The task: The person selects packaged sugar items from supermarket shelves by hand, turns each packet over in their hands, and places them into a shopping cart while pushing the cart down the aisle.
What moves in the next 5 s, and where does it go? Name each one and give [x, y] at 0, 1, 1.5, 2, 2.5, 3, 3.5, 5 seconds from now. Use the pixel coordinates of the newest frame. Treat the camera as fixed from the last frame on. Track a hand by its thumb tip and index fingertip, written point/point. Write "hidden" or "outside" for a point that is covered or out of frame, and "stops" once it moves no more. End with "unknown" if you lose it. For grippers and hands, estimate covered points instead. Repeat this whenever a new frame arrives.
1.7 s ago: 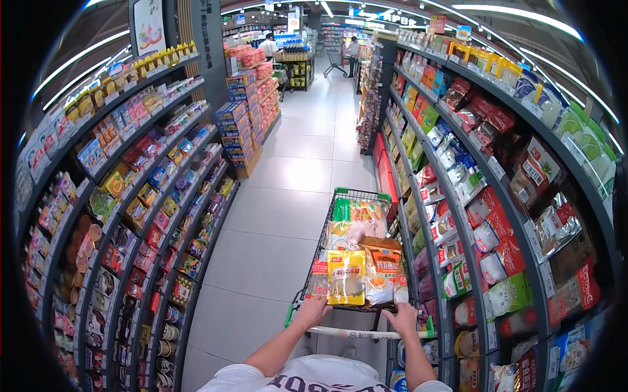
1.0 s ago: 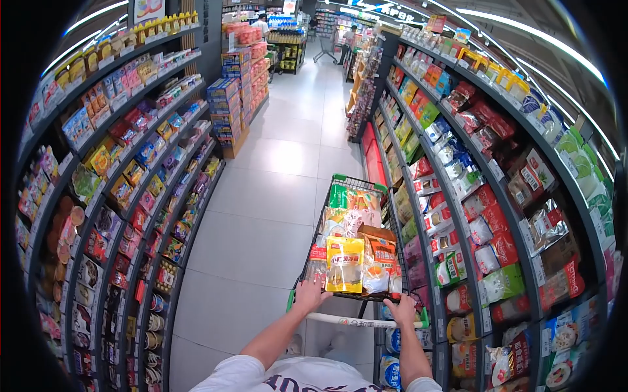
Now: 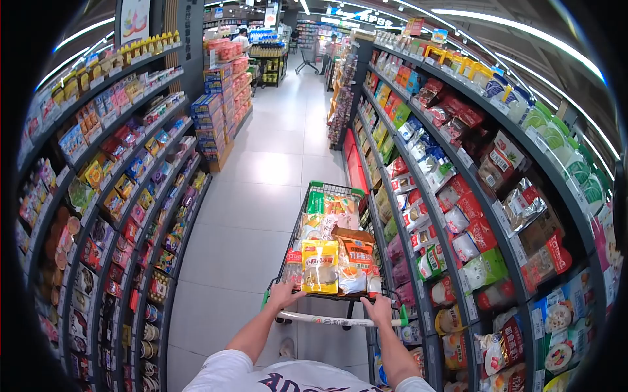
shopping cart with green trim: [334, 253] [342, 266] [343, 270] stops
left hand: [306, 294]/[295, 288] [312, 311]/[300, 305] stops
right hand: [362, 299]/[375, 300] [371, 313]/[383, 308] stops

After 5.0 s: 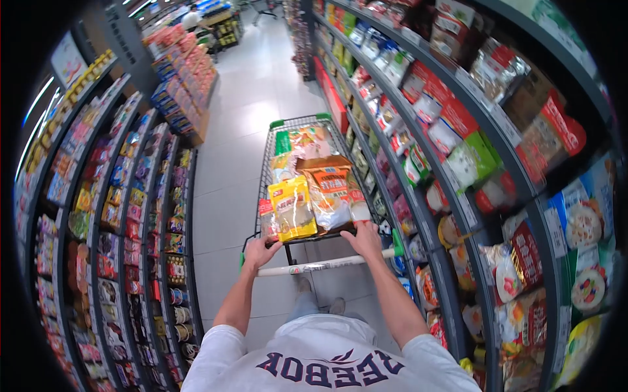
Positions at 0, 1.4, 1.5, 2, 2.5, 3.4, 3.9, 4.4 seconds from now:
shopping cart with green trim: [311, 194] [312, 189] [312, 189] [308, 187] [305, 186] [285, 184] stops
green packet of white sugar: [472, 162] [472, 162] [472, 162] [473, 157] [433, 162] [279, 214] [273, 211] [287, 200]
left hand: [282, 245]/[271, 242] [280, 241]/[272, 236] [279, 241]/[272, 236] [278, 241]/[271, 236] [277, 239]/[267, 229] [274, 233]/[274, 225] [269, 229]/[268, 224] [277, 244]/[278, 236]
right hand: [343, 234]/[358, 225] [387, 208]/[398, 204] [422, 196]/[436, 196] [464, 165]/[475, 173] [442, 165]/[451, 164] [289, 236]/[296, 228] [285, 233]/[297, 226] [286, 218]/[294, 214]

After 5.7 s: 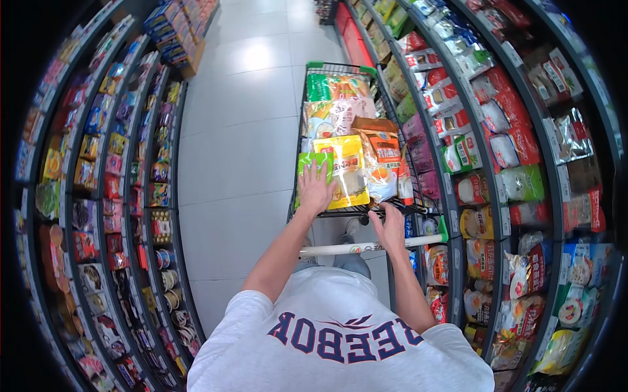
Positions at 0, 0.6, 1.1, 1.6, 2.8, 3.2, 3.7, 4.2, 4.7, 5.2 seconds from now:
shopping cart with green trim: [355, 149] [358, 151] [350, 151] [346, 149] [360, 149] [368, 151] [369, 154] stops
left hand: [335, 183]/[324, 162] [336, 182]/[319, 164] [351, 210]/[341, 191] [353, 221]/[353, 212] [346, 198]/[338, 181] [344, 203]/[334, 207] [344, 204]/[336, 206] [342, 203]/[337, 205] [346, 204]/[339, 204] [353, 216]/[341, 208]

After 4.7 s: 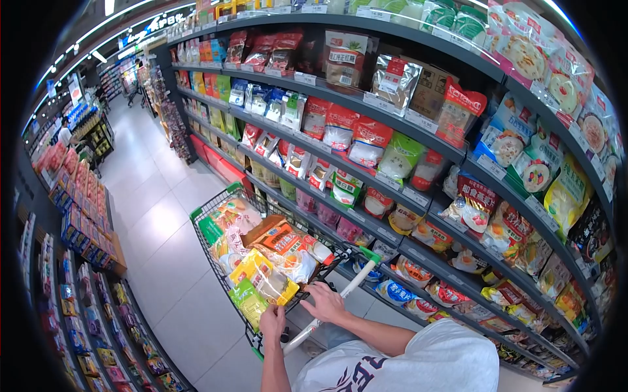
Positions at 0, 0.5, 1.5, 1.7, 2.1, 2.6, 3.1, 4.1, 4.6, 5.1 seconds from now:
shopping cart with green trim: [267, 258] [267, 258] [263, 247] [263, 242] [261, 232] [258, 231] [257, 217] stops
silver brown sugar packet with red and white label: [395, 82] [395, 82] [395, 82] [395, 82] [394, 84] [394, 72] [305, 143] [291, 166] [309, 163] [310, 186]
left hand: [281, 307]/[279, 310] [293, 311]/[281, 312] [278, 291]/[272, 301] [277, 285]/[273, 297] [274, 276]/[271, 289] [270, 272]/[266, 285] [294, 183]/[279, 167] [294, 188]/[284, 181] [304, 197]/[297, 180] [290, 204]/[282, 188]
right hand: [303, 303]/[307, 289] [303, 301]/[308, 286] [330, 197]/[333, 192] [392, 102]/[398, 102] [407, 87]/[415, 91] [411, 70]/[416, 74] [331, 124]/[336, 130] [307, 184]/[305, 171] [303, 198]/[307, 173] [335, 189]/[331, 185]

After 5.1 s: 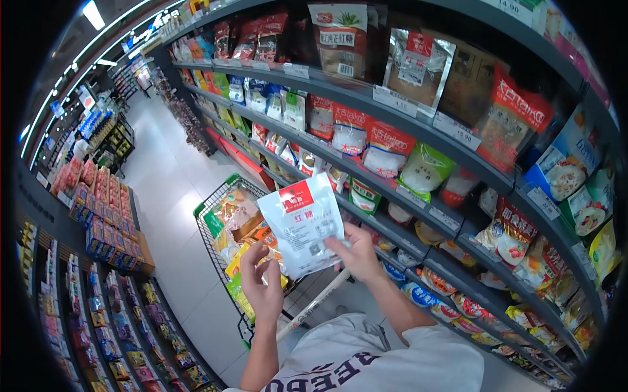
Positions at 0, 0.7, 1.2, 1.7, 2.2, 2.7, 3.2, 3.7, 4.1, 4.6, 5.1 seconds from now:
silver brown sugar packet with red and white label: [303, 225] [281, 226] [290, 256] [286, 255] [278, 255] [278, 262] [364, 225] [373, 227] [306, 224] [292, 283] [272, 247]
left hand: [272, 263]/[260, 244] [282, 262]/[278, 252] [274, 264]/[278, 264] [273, 272]/[275, 273] [248, 249]/[249, 259] [256, 244]/[250, 250] [233, 259]/[246, 263] [235, 266]/[247, 266] [239, 266]/[254, 262] [271, 282]/[299, 267] [270, 270]/[258, 254]
right hand: [330, 237]/[328, 228] [301, 260]/[299, 245] [298, 249]/[297, 253] [309, 260]/[302, 266] [302, 248]/[295, 255] [303, 241]/[291, 242] [353, 198]/[346, 206] [346, 208]/[324, 217] [301, 247]/[304, 245] [291, 258]/[287, 260] [291, 264]/[285, 243]

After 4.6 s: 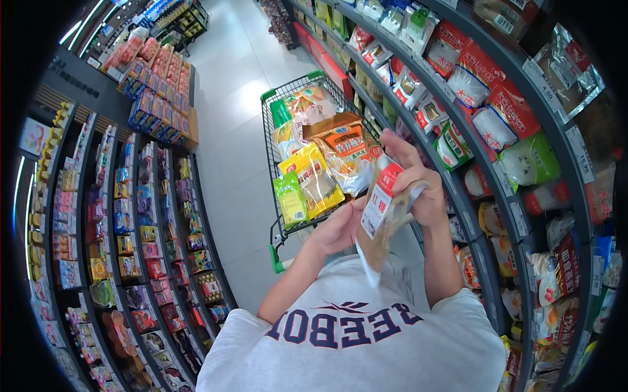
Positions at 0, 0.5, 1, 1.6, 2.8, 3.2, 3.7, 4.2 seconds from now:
silver brown sugar packet with red and white label: [384, 216] [362, 161] [358, 152] [355, 151] [364, 155] [361, 154] stops
left hand: [349, 202]/[382, 196] [353, 187]/[343, 163] [344, 191]/[332, 168] [330, 186]/[324, 168] [339, 189]/[334, 170] [337, 189]/[331, 172] stops
right hand: [397, 186]/[393, 186] [378, 190]/[378, 162] [374, 177]/[375, 151] [389, 149]/[382, 131] [398, 146]/[393, 130] stops

